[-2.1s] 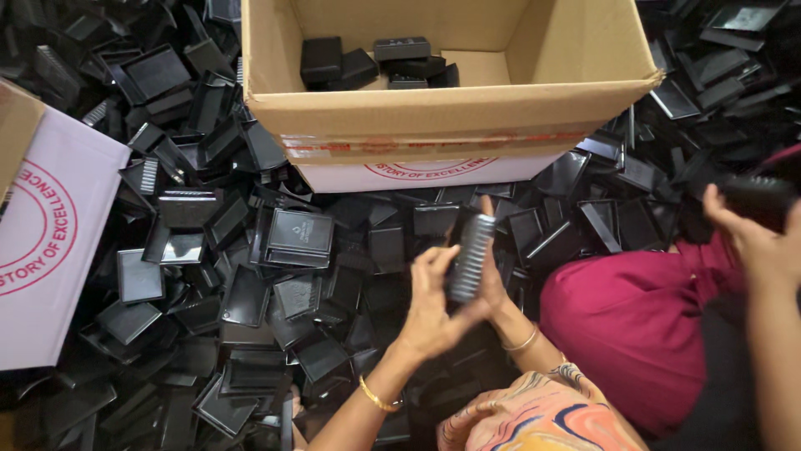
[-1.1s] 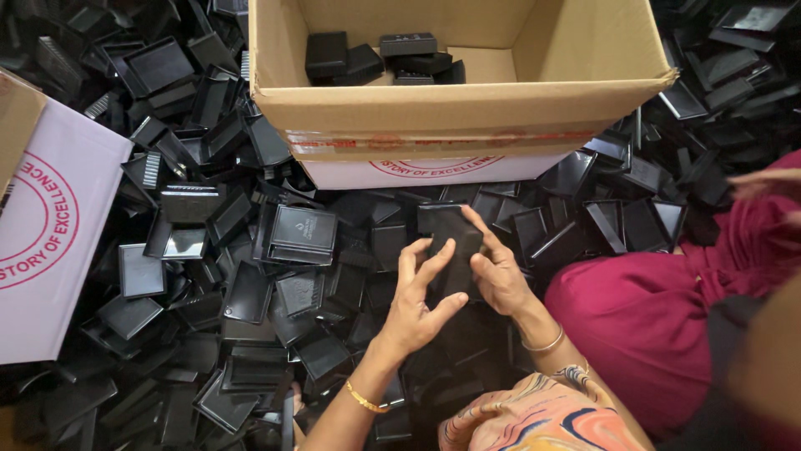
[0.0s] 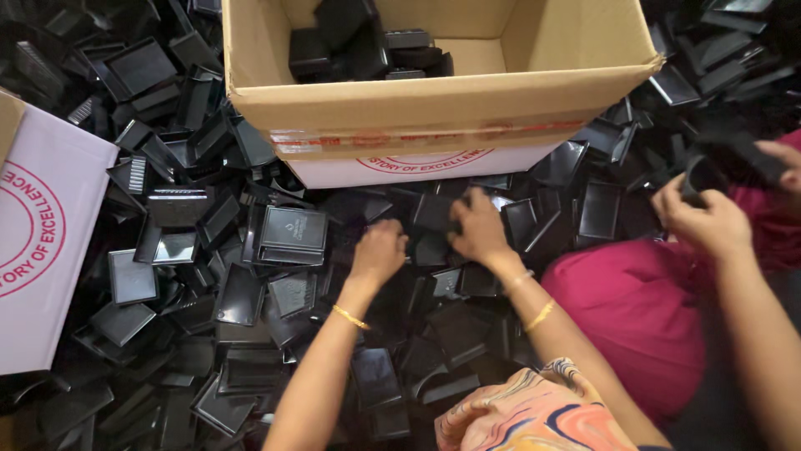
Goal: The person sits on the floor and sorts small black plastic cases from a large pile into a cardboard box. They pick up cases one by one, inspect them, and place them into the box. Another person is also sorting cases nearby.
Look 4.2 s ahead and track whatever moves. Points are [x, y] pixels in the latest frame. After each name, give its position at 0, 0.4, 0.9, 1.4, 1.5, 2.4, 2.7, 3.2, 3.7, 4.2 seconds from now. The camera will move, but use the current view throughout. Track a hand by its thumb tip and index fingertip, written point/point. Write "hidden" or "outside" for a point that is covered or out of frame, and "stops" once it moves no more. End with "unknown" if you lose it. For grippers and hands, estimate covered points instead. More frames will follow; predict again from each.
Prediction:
black plastic case half: hidden [538, 189] [539, 208] [525, 205] [531, 210] [476, 239] [469, 241] [454, 202] hidden hidden
black plastic case half: hidden hidden [470, 243] [466, 245] [464, 238] [447, 250] [458, 232] [447, 193] hidden hidden
black plastic case: hidden hidden hidden hidden hidden [252, 140] [252, 140] [252, 140] [252, 140] [218, 171]
left hand: [405, 238]/[399, 233] [467, 275]/[463, 245] [498, 287]/[476, 257] [510, 289]/[493, 253] [494, 278]/[476, 241] [459, 284]/[460, 248] [451, 272]/[446, 230] [369, 213]/[393, 192] [282, 168]/[258, 142] [250, 205]/[224, 193]
right hand: [451, 237]/[455, 215] [537, 200]/[574, 162] [541, 210]/[574, 175] [544, 211]/[558, 173] [550, 211]/[563, 174] [478, 279]/[484, 229] [490, 246]/[500, 196] [493, 233]/[525, 180] [470, 247]/[487, 219] [431, 296]/[438, 266]

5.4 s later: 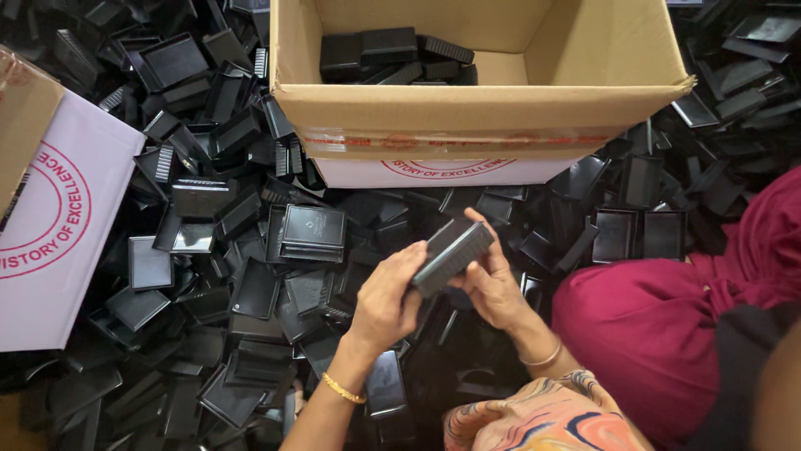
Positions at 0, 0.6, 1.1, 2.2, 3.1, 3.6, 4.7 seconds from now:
black plastic case: [451, 256] [365, 43] stops
black plastic case: hidden hidden [487, 223] [489, 245] [479, 247] [477, 241] [338, 38]
left hand: [417, 281]/[421, 247] [320, 91]/[292, 51] [413, 238]/[407, 214] [475, 275]/[476, 228] [482, 288]/[473, 235] [451, 259]/[445, 227] [319, 204]/[291, 183]
right hand: [468, 271]/[473, 218] [487, 271]/[475, 222] [489, 259]/[510, 215] [502, 269]/[514, 208] [485, 286]/[490, 219] [662, 227]/[627, 207] [505, 270]/[504, 234]

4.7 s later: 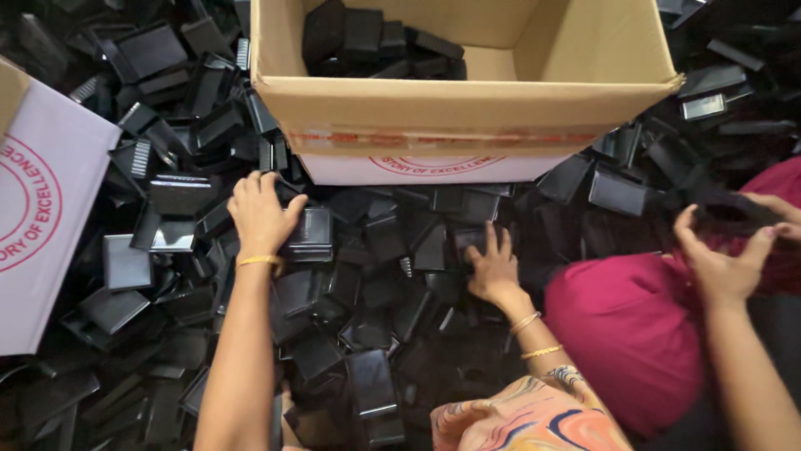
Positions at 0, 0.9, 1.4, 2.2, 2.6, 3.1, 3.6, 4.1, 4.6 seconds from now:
black plastic case: hidden [412, 265] [420, 265] [444, 255] outside hidden hidden hidden hidden
black plastic case half: hidden hidden hidden hidden hidden [468, 239] [459, 235] [439, 247] [432, 240]
left hand: [305, 200]/[276, 178] [417, 299]/[397, 215] [428, 307]/[401, 230] [403, 276]/[409, 242] [234, 68]/[199, 32] [330, 217]/[298, 205] [262, 194]/[245, 197] [253, 211]/[255, 194] [417, 280]/[414, 248]
right hand: [493, 266]/[492, 229] [425, 292]/[419, 230] [437, 295]/[437, 230] [462, 252]/[468, 232] [459, 264]/[475, 230] [459, 251]/[479, 227] [456, 251]/[484, 202] [452, 254]/[454, 214] [447, 241]/[441, 208]

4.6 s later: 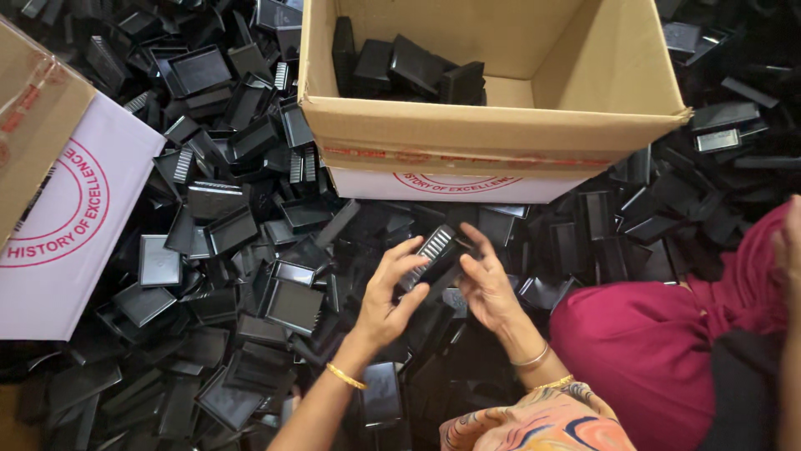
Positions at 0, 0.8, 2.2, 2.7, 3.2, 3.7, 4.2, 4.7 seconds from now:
black plastic case half: [448, 257] [465, 269] hidden hidden hidden hidden hidden hidden
ribbed black plastic case half: [427, 256] [461, 260] hidden hidden hidden hidden hidden hidden
black plastic case half: hidden hidden [468, 281] [460, 276] [474, 232] [397, 54] stops
ribbed black plastic case half: hidden hidden [412, 267] [452, 274] [470, 227] [397, 54] stops
left hand: [433, 293]/[431, 263] [441, 294]/[432, 254] [440, 317]/[421, 250] [466, 330]/[453, 260] [424, 243]/[435, 208] [337, 271]/[365, 231] [337, 277]/[348, 257] [378, 297]/[383, 243]
right hand: [463, 258]/[458, 227] [477, 268]/[470, 242] [482, 307]/[477, 240] [486, 271]/[471, 233] [483, 258]/[495, 221] [413, 284]/[412, 252] [438, 286]/[453, 255] [447, 300]/[449, 244]

